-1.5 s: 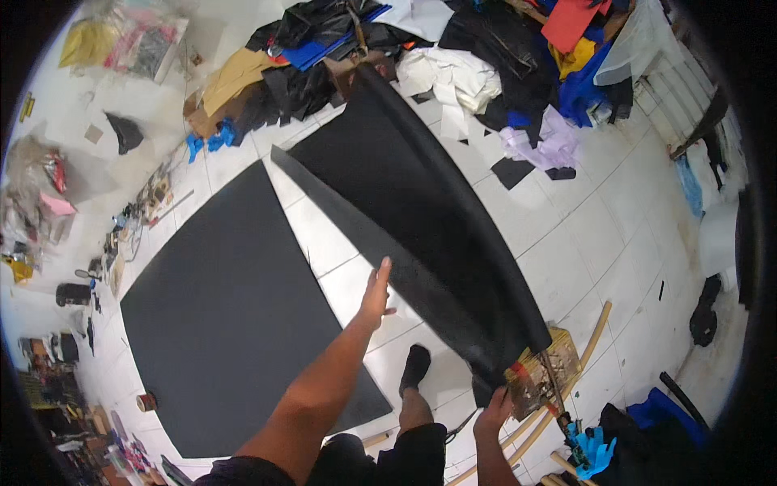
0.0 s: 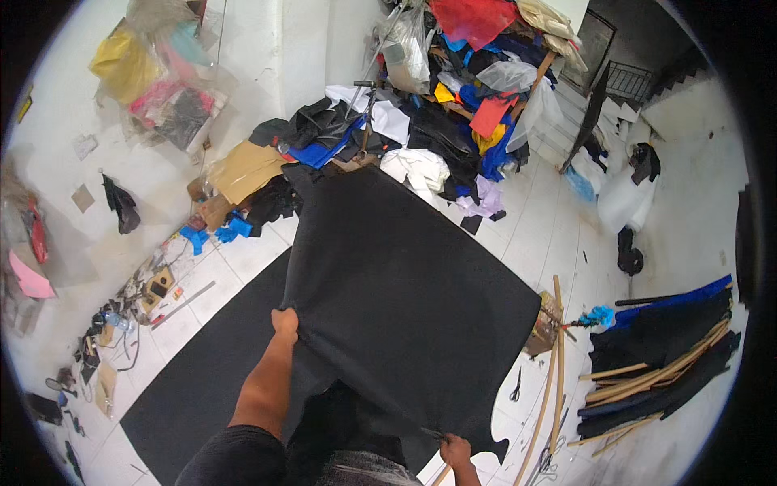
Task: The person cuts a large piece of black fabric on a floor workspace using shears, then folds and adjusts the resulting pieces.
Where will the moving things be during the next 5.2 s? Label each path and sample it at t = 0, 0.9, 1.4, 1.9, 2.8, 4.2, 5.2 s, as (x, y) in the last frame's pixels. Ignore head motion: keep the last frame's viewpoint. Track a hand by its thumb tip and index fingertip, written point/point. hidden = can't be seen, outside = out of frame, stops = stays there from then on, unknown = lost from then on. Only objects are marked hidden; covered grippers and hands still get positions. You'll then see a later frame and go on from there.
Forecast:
large black fabric sheet on a roll: (407, 310) (250, 432) (210, 475) outside outside outside outside
left hand: (285, 313)/(276, 314) (173, 440)/(173, 436) (133, 457)/(133, 450) (112, 466)/(112, 460) unknown
right hand: (438, 443)/(440, 440) outside outside outside unknown

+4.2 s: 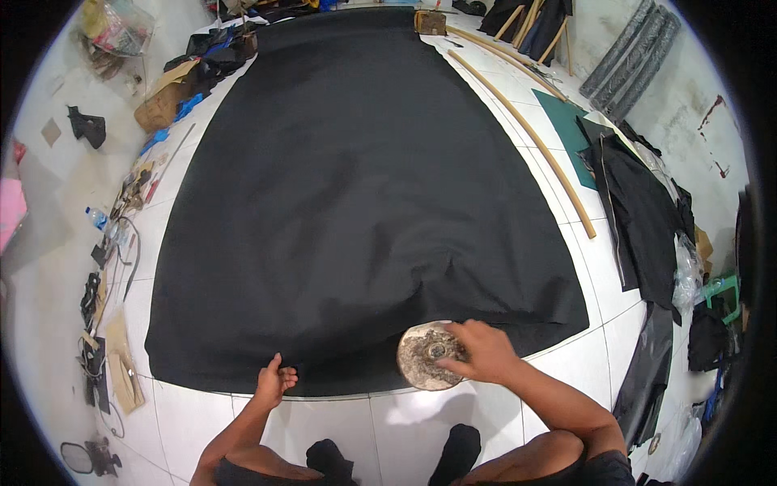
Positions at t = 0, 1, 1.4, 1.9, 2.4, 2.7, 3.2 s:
large black fabric sheet on a roll: (358, 200) (391, 236) (400, 234) (408, 233) (429, 241) (431, 254) (383, 281)
round red can weight with concrete top: (431, 356) (412, 436) stops
left hand: (275, 353)/(290, 367) (280, 360)/(282, 375) (280, 367)/(279, 382) (283, 370)/(277, 386) (276, 373)/(272, 390) (280, 376)/(273, 390) (289, 377)/(288, 393)
right hand: (450, 357)/(457, 331) (411, 452)/(416, 428) (444, 418)/(464, 408) (564, 343)/(566, 351) (583, 316)/(586, 317) (585, 317)/(588, 320) (463, 374)/(462, 358)

